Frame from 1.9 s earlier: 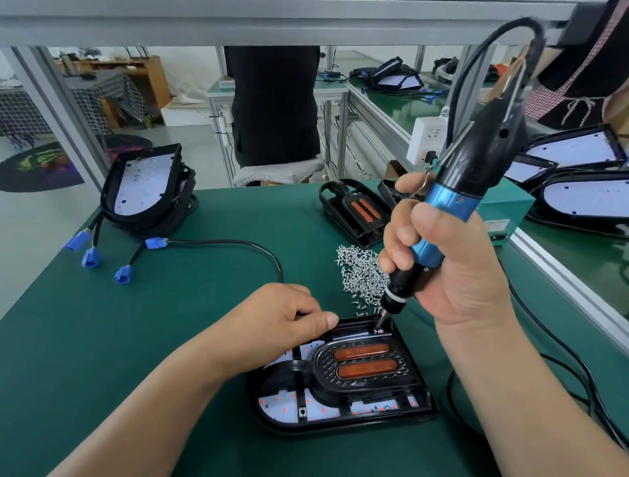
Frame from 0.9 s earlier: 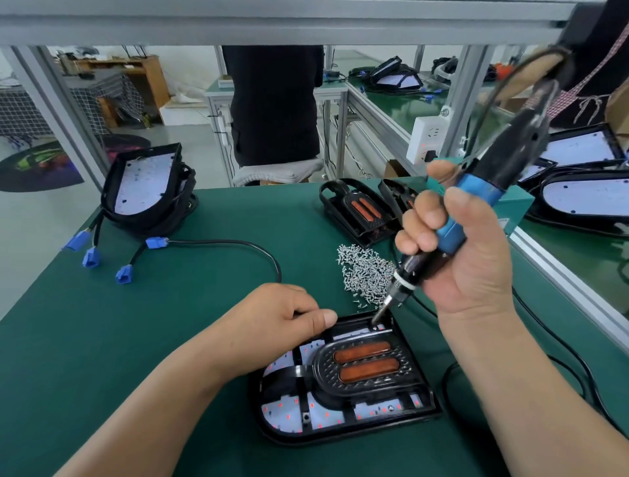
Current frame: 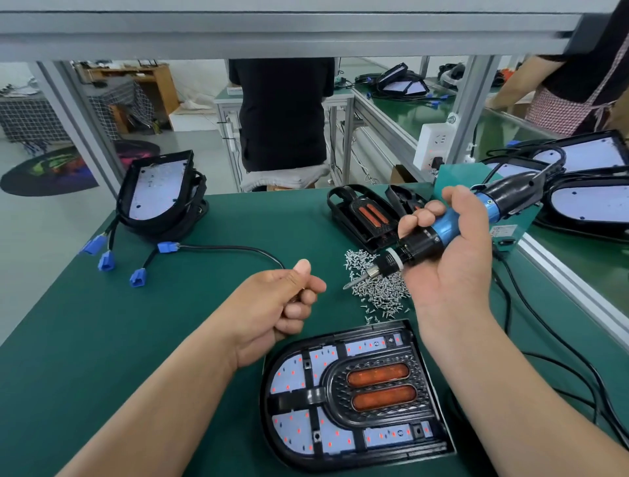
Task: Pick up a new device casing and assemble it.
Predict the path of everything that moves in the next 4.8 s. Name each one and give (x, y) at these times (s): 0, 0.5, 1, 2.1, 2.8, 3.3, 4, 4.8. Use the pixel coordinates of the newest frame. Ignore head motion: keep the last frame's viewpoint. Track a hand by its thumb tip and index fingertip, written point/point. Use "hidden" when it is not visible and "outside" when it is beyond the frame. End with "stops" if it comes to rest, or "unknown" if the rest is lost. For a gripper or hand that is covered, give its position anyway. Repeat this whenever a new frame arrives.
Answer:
blue and black electric screwdriver: (452, 223) (440, 217) (438, 216) (432, 219) (418, 230) (426, 230) (433, 227) (439, 232)
left hand: (312, 267)/(322, 292) (320, 287)/(326, 284) (326, 295)/(331, 283) (302, 295)/(319, 294) (290, 329)/(309, 315) (317, 321)/(321, 319) (324, 318)/(328, 318) (326, 288)/(336, 299)
right hand: (441, 190)/(442, 199) (426, 183)/(430, 191) (428, 181)/(430, 188) (436, 179)/(426, 188) (397, 200)/(400, 198) (410, 196)/(413, 197) (421, 195)/(425, 199) (432, 195)/(434, 202)

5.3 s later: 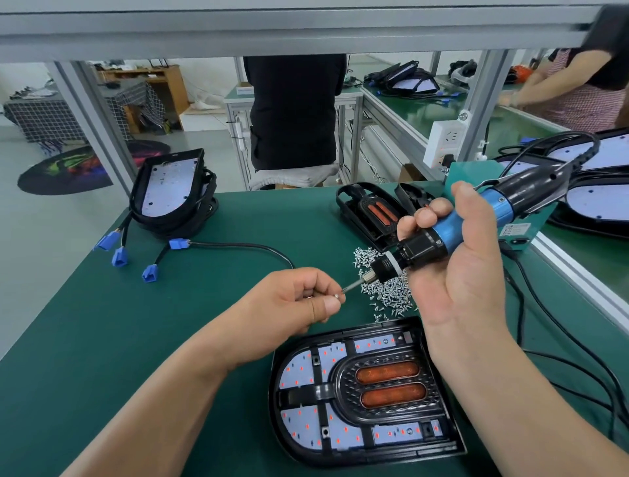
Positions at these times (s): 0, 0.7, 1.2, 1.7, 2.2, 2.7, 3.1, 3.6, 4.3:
blue and black electric screwdriver: (457, 226) (459, 218) (453, 201) (455, 223) (421, 224) (413, 226) (413, 227) (391, 238) (426, 218)
left hand: (335, 303)/(342, 303) (334, 306)/(336, 309) (329, 303)/(333, 307) (308, 298)/(324, 297) (307, 333)/(303, 345) (306, 334)/(297, 346) (306, 335)/(295, 347) (307, 333)/(294, 349) (307, 314)/(306, 332)
right hand: (449, 188)/(451, 196) (435, 189)/(440, 191) (427, 190)/(430, 176) (433, 202)/(439, 189) (381, 219)/(382, 203) (368, 228)/(369, 209) (368, 229)/(368, 209) (337, 251)/(343, 221) (390, 210)/(384, 191)

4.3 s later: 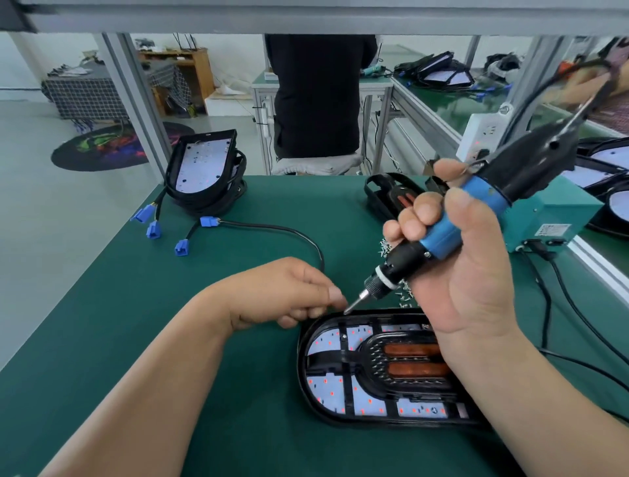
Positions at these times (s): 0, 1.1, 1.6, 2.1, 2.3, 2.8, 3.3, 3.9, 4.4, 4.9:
blue and black electric screwdriver: (472, 207) (492, 212) (498, 211) (509, 212) (511, 209) (513, 207) (504, 210) (516, 201) (494, 216) (548, 212)
left hand: (335, 297)/(332, 314) (306, 254)/(314, 240) (329, 245)/(340, 247) (355, 267)/(363, 269) (357, 278)/(370, 275) (360, 282)/(371, 276) (365, 289)/(374, 280) (365, 285)/(373, 278) (363, 280)/(370, 267) (376, 309)/(354, 325)
right hand: (435, 196)/(429, 177) (473, 187)/(471, 176) (478, 187)/(477, 173) (496, 180)/(494, 170) (501, 176)/(497, 169) (503, 175)/(499, 167) (492, 179)/(490, 172) (488, 176)/(495, 164) (486, 180)/(481, 189) (546, 172)/(539, 180)

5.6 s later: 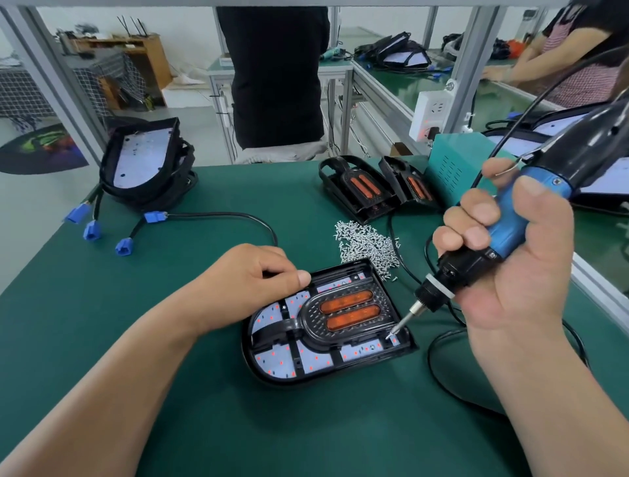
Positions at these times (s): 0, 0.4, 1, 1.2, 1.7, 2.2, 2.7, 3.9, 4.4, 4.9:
blue and black electric screwdriver: (526, 207) (518, 205) (511, 205) (505, 210) (491, 210) (496, 204) (432, 175) (401, 193) (399, 193) (403, 201)
left hand: (305, 278)/(280, 301) (306, 279)/(283, 303) (308, 280)/(289, 298) (309, 279)/(289, 300) (312, 278)/(289, 298) (277, 265)/(300, 255) (288, 245)/(291, 254) (297, 261)/(301, 252) (299, 266)/(301, 254) (302, 256)/(307, 256)
right hand: (504, 187)/(485, 174) (492, 189)/(476, 176) (473, 203)/(457, 184) (466, 216)/(441, 193) (454, 222)/(428, 196) (481, 181)/(474, 174) (418, 142)/(420, 141) (393, 159)/(395, 167) (394, 159)/(392, 170) (404, 165)/(397, 178)

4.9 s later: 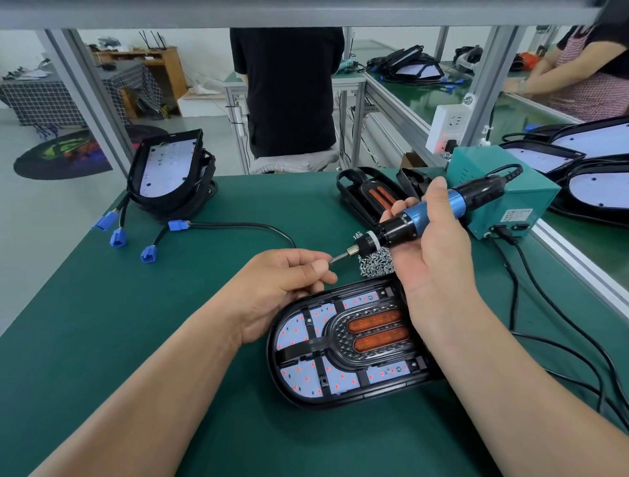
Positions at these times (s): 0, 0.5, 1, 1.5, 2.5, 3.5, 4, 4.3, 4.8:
blue and black electric screwdriver: (426, 214) (441, 224) (389, 241) (362, 248) hidden (496, 252) (480, 272) (477, 273) (487, 267)
left hand: (325, 268)/(328, 267) (322, 295)/(327, 296) (319, 291)/(323, 292) (322, 289)/(325, 293) (322, 291)/(326, 299) (330, 294)/(329, 299) (306, 251)/(299, 267) (296, 261)/(264, 276) (297, 263)/(301, 261)
right hand: (428, 179)/(419, 192) (436, 181)/(435, 186) (387, 210)/(381, 199) (364, 225)/(360, 208) (367, 235)/(338, 205) (467, 219)/(462, 240) (437, 255)/(477, 277) (441, 256)/(469, 262) (442, 233)/(453, 196)

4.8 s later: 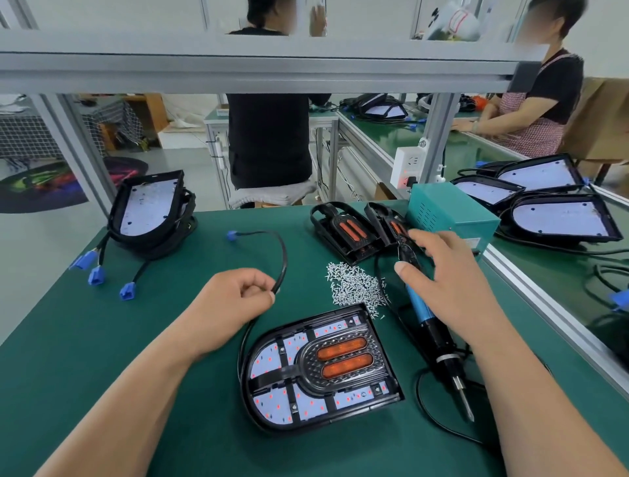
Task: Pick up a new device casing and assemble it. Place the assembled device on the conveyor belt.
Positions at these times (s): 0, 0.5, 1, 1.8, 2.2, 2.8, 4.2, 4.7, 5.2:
black lamp casing with orange strips and cable: (320, 369) (321, 373) (311, 363) (311, 276) (434, 253) outside outside outside hidden
left hand: (271, 296)/(275, 293) (278, 317)/(286, 315) (298, 328)/(284, 338) (273, 259)/(290, 280) (265, 300)/(284, 291) (272, 293)/(284, 294) (277, 288)/(290, 293) (279, 293)/(292, 295) (262, 296)/(277, 285)
right hand: (400, 263)/(409, 229) (327, 264)/(314, 254) (340, 216)/(334, 215) (334, 289)/(319, 264) (466, 271)/(449, 248) outside outside outside (377, 232)/(374, 248)

